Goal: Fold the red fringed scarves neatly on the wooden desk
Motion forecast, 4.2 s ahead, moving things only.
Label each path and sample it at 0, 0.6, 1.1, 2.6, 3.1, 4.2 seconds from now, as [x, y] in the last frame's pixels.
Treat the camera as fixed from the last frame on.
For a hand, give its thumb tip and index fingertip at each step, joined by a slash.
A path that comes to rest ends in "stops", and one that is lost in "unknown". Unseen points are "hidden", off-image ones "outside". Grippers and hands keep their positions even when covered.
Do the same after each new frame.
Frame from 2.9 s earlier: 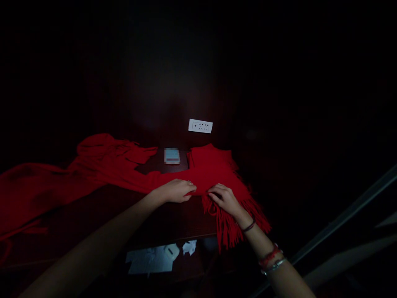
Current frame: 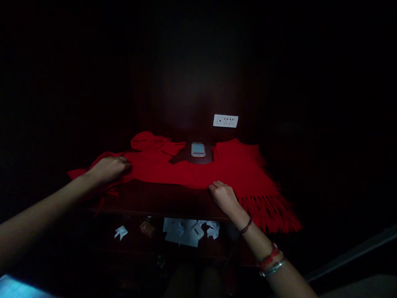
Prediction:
left hand: [124, 165]/[130, 166] [178, 180]/[182, 179] [174, 183]/[187, 184] [173, 162]/[168, 163] [181, 163]/[183, 159] unknown
right hand: [212, 190]/[211, 191] [212, 188]/[211, 189] [209, 189]/[209, 190] [214, 191]/[211, 192] [211, 191]/[206, 190] [197, 189]/[195, 189]

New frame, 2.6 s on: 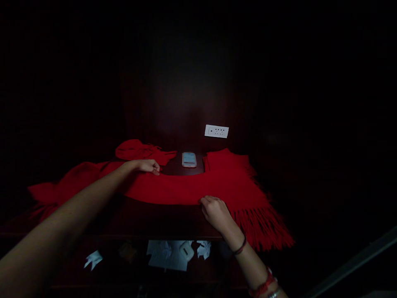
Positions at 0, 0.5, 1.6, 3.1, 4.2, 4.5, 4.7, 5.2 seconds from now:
long red fringed scarf: [159, 187] [160, 189] [158, 184] [158, 182] [160, 178] [154, 189] [155, 197] [153, 186]
left hand: [161, 174]/[156, 174] [170, 175]/[173, 169] unknown
right hand: [204, 205]/[201, 206] [202, 205]/[196, 204] [186, 203]/[184, 204] [191, 201]/[188, 202] [193, 202]/[189, 202] [189, 204]/[185, 204] [187, 210]/[186, 201] [191, 197]/[194, 184]

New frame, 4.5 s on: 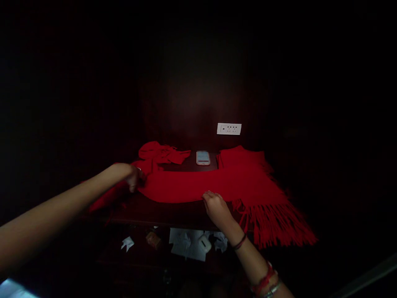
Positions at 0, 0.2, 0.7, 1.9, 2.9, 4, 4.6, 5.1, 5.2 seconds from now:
right hand: [205, 199]/[201, 199] [203, 204]/[202, 196] [206, 193]/[208, 181] [238, 194]/[232, 188] [238, 200]/[235, 198] [231, 200]/[229, 198] [238, 203]/[235, 200] [244, 196]/[237, 192] [244, 196]/[237, 192]

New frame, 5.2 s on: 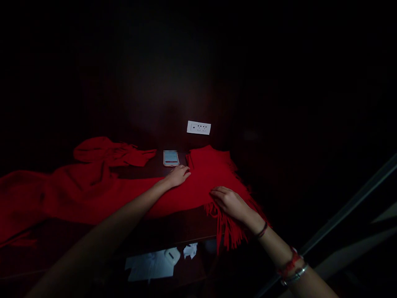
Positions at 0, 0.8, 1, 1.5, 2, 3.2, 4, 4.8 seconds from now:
long red fringed scarf: [135, 191] [146, 199] [142, 200] [140, 204] [136, 188] stops
left hand: [190, 174]/[191, 172] [181, 174]/[175, 178] [171, 178]/[167, 178] [170, 183]/[170, 173] [155, 212]/[166, 203] [138, 214]/[143, 213] [134, 213]/[138, 215] [142, 213]/[143, 213]
right hand: [216, 197]/[209, 193] [205, 203]/[199, 197] [196, 206]/[192, 203] [194, 208]/[193, 209] [192, 208]/[189, 206] [176, 210]/[176, 211] [165, 213]/[164, 214] [160, 211]/[162, 213]

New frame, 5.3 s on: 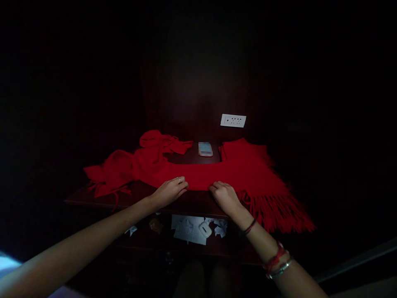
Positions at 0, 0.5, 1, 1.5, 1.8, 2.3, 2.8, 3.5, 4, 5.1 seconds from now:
long red fringed scarf: [181, 171] [180, 179] [181, 178] [188, 165] [199, 167] [206, 160] [230, 175] [209, 170] [217, 182] [201, 171]
left hand: [187, 190]/[186, 190] [196, 167]/[195, 163] [194, 166]/[189, 166] [201, 149]/[204, 146] [215, 145]/[218, 145] [222, 138]/[224, 135] [255, 142]/[257, 140] [256, 158]/[259, 157] [254, 165]/[253, 158] [231, 184]/[244, 179]
right hand: [212, 191]/[211, 192] [212, 193]/[210, 193] [211, 193]/[210, 193] [228, 176]/[222, 170] [235, 173]/[229, 167] [251, 166]/[243, 162] [288, 174]/[279, 171] [290, 185]/[281, 182] [272, 181]/[266, 178] unknown

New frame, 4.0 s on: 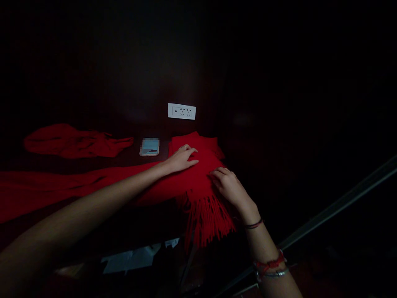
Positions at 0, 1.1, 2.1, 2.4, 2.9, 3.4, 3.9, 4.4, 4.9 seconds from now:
long red fringed scarf: [152, 191] [127, 181] [128, 181] [128, 181] [129, 182] [130, 183] [130, 184] [130, 181] [129, 175]
left hand: [198, 162]/[198, 154] [169, 190]/[186, 181] [178, 186]/[181, 181] [178, 184]/[181, 183] [177, 189]/[181, 187] [177, 190]/[181, 189] [172, 186]/[181, 183] [169, 189]/[182, 186] [164, 192]/[180, 179]

